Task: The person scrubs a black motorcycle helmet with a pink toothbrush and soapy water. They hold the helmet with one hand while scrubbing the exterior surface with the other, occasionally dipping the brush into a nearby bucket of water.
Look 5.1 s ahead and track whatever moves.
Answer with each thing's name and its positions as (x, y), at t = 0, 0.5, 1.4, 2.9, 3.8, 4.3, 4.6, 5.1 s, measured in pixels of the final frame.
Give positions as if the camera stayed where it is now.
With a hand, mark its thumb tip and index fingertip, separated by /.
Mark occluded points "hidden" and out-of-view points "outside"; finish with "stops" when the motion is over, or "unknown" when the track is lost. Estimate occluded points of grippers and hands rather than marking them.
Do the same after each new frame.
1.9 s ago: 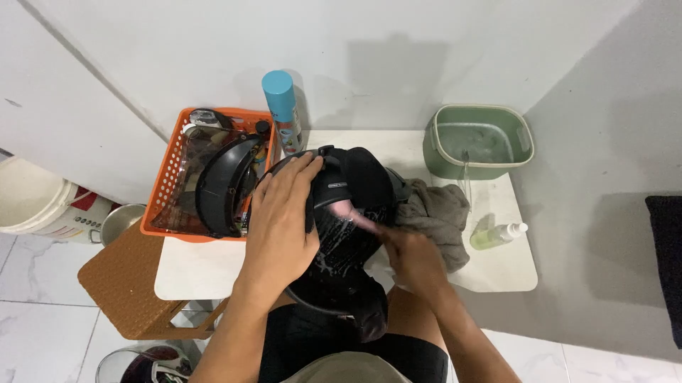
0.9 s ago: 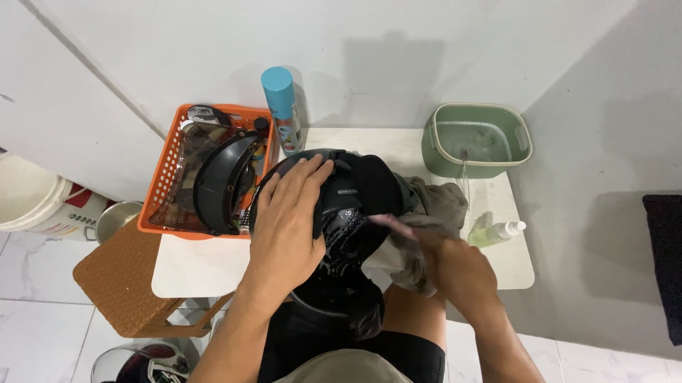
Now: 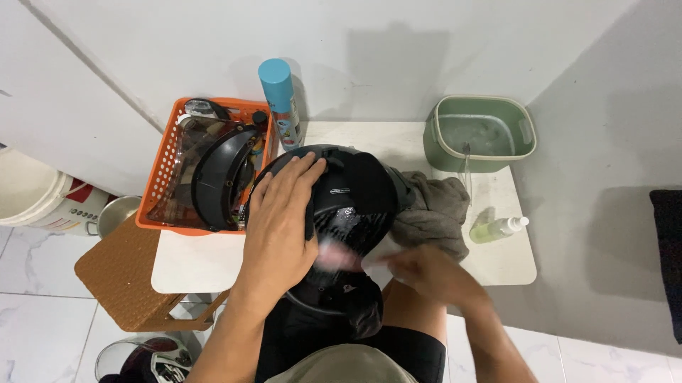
pink scrubbing brush: (360, 262) (359, 257) (359, 237) (393, 221) (384, 251) (359, 252) (364, 232) (350, 269)
left hand: (296, 226)/(324, 163) (300, 221)/(322, 159) (298, 217)/(318, 158) (298, 223)/(323, 159) (313, 234)/(328, 167) (307, 235)/(322, 162) (302, 226)/(321, 160) (296, 224)/(320, 160)
right hand: (391, 273)/(382, 273) (378, 261)/(363, 263) (377, 247)/(345, 238) (410, 243)/(400, 244) (411, 269)/(408, 279) (384, 264)/(373, 261) (390, 250)/(386, 258) (370, 267)/(352, 263)

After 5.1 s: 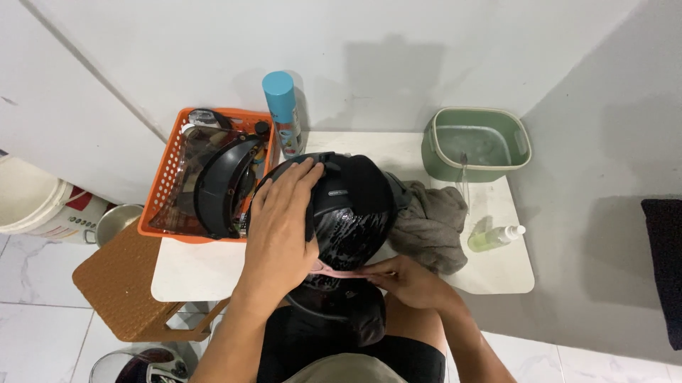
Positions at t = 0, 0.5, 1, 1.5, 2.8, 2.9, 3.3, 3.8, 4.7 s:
black motorcycle helmet: (326, 238) (330, 234) (323, 235) (324, 237) (322, 243) (323, 243) (323, 247) (324, 256) (339, 240)
pink scrubbing brush: (350, 274) (364, 249) (378, 262) (394, 277) (349, 290) (351, 287) (356, 276) (361, 263) (546, 198)
left hand: (299, 229)/(322, 166) (296, 238)/(323, 183) (286, 272)/(305, 217) (286, 270)/(306, 219) (301, 263)/(310, 215) (289, 268)/(309, 214) (292, 263)/(310, 209) (289, 282)/(310, 211) (314, 179)/(345, 146)
right hand: (370, 272)/(352, 268) (390, 267)/(384, 271) (393, 275)/(411, 282) (394, 273)/(403, 283) (377, 290)/(361, 292) (391, 283)/(411, 289) (378, 265)/(396, 284) (386, 278)/(376, 277) (571, 228)/(562, 213)

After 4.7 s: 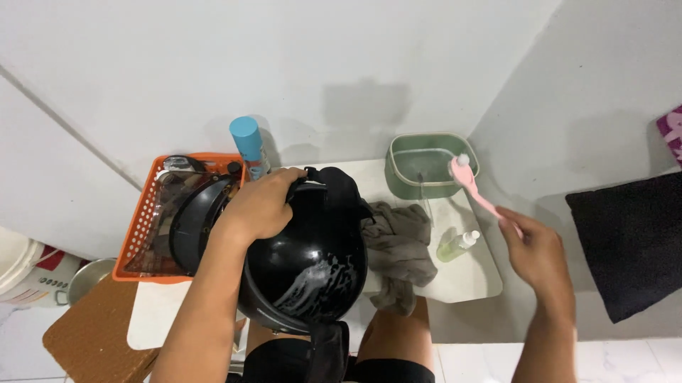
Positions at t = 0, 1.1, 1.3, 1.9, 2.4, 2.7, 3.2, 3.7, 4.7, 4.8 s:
black motorcycle helmet: (305, 255) (298, 254) (296, 255) (297, 264) (297, 263) (297, 265) (297, 264) (297, 263) (295, 266) (293, 268)
pink scrubbing brush: (482, 199) (462, 175) (438, 230) (336, 271) (350, 268) (356, 291) (363, 287) (350, 296) (325, 304) (345, 263)
left hand: (276, 203)/(302, 172) (279, 208)/(306, 176) (275, 209)/(305, 177) (297, 215)/(320, 190) (291, 217)/(319, 185) (297, 218)/(323, 187) (296, 216)/(323, 185) (298, 216)/(324, 185) (286, 225)/(313, 185) (282, 230)/(310, 186)
right hand: (504, 222)/(497, 210) (481, 192)/(477, 185) (480, 251)/(466, 239) (368, 287)/(366, 293) (372, 291)/(364, 283) (385, 305)/(367, 300) (419, 310)/(375, 303) (382, 303)/(354, 299) (354, 322)/(334, 306) (380, 294)/(362, 279)

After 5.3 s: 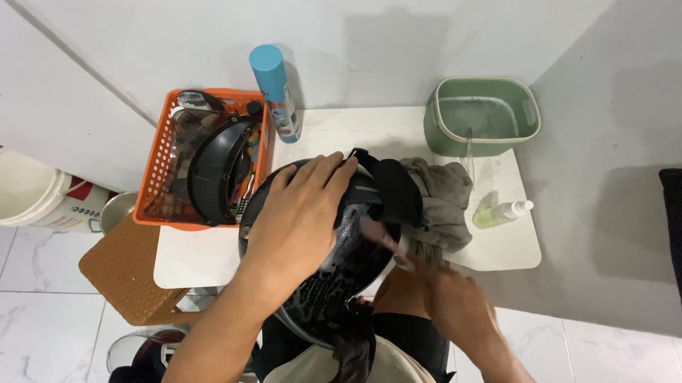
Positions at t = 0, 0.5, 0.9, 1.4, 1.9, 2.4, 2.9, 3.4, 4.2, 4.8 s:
black motorcycle helmet: (323, 247) (328, 251) (329, 252) (329, 247) (329, 238) (329, 232) (324, 232) (323, 228) (327, 216) (323, 226)
pink scrubbing brush: (391, 246) (397, 255) (381, 283) (378, 275) (385, 244) (387, 205) (401, 206) (397, 211) (384, 227) (399, 221)
left hand: (322, 215)/(353, 161) (332, 223)/(362, 166) (331, 216)/(363, 167) (331, 216)/(364, 159) (326, 193)/(362, 145) (323, 178)/(359, 137) (325, 177)/(356, 137) (326, 173)/(354, 137) (308, 158)/(344, 131) (326, 172)/(360, 142)
right hand: (442, 287)/(403, 252) (436, 287)/(409, 260) (424, 300)/(393, 292) (418, 295)/(386, 279) (423, 272)/(403, 264) (412, 241)/(401, 219) (435, 252)/(420, 225) (423, 253)/(414, 227) (409, 255)/(406, 254) (434, 259)/(416, 233)

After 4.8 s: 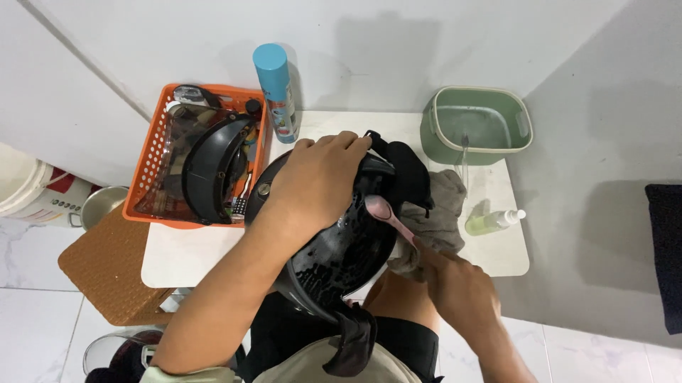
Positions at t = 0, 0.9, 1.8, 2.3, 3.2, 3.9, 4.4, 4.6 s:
pink scrubbing brush: (399, 226) (368, 276) (374, 232) (374, 226) (367, 241) (360, 256) (370, 241) (361, 261)
left hand: (331, 174)/(365, 146) (332, 179)/(366, 148) (338, 185)/(356, 152) (324, 186)/(352, 148) (319, 194)/(355, 148) (325, 191)/(356, 153) (322, 193)/(355, 153) (322, 198)/(355, 151)
right hand: (432, 265)/(414, 238) (411, 290)/(375, 280) (407, 265)/(390, 264) (407, 264)/(393, 263) (395, 270)/(380, 251) (396, 286)/(389, 282) (399, 264)/(379, 247) (394, 283)/(372, 271)

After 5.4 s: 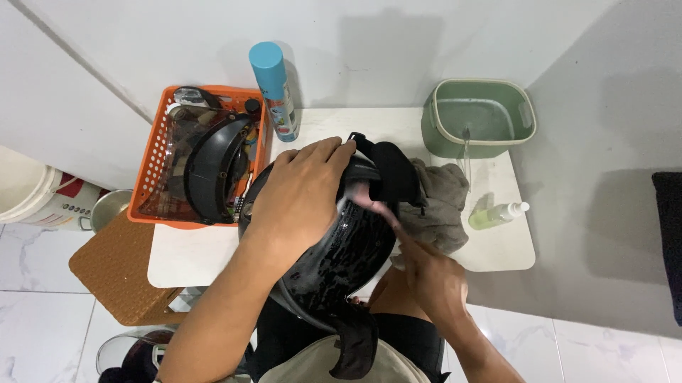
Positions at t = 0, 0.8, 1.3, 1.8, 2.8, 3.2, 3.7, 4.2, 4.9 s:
black motorcycle helmet: (322, 235) (323, 209) (323, 205) (325, 208) (328, 211) (329, 214) (328, 215) (332, 218) (332, 233)
pink scrubbing brush: (386, 214) (399, 198) (403, 197) (415, 206) (423, 208) (399, 208) (395, 196) (377, 214) (371, 206)
left hand: (321, 191)/(350, 142) (310, 146)/(336, 146) (304, 143)/(341, 124) (311, 147)/(345, 123) (312, 152)/(345, 119) (315, 158)/(344, 131) (310, 158)/(350, 126) (312, 162)/(347, 131) (298, 186)/(347, 139)
right hand: (410, 251)/(395, 223) (421, 241)/(412, 217) (428, 239)/(417, 219) (435, 250)/(430, 224) (440, 250)/(436, 229) (429, 253)/(414, 220) (413, 238)/(408, 216) (404, 222)/(401, 217) (388, 220)/(392, 187)

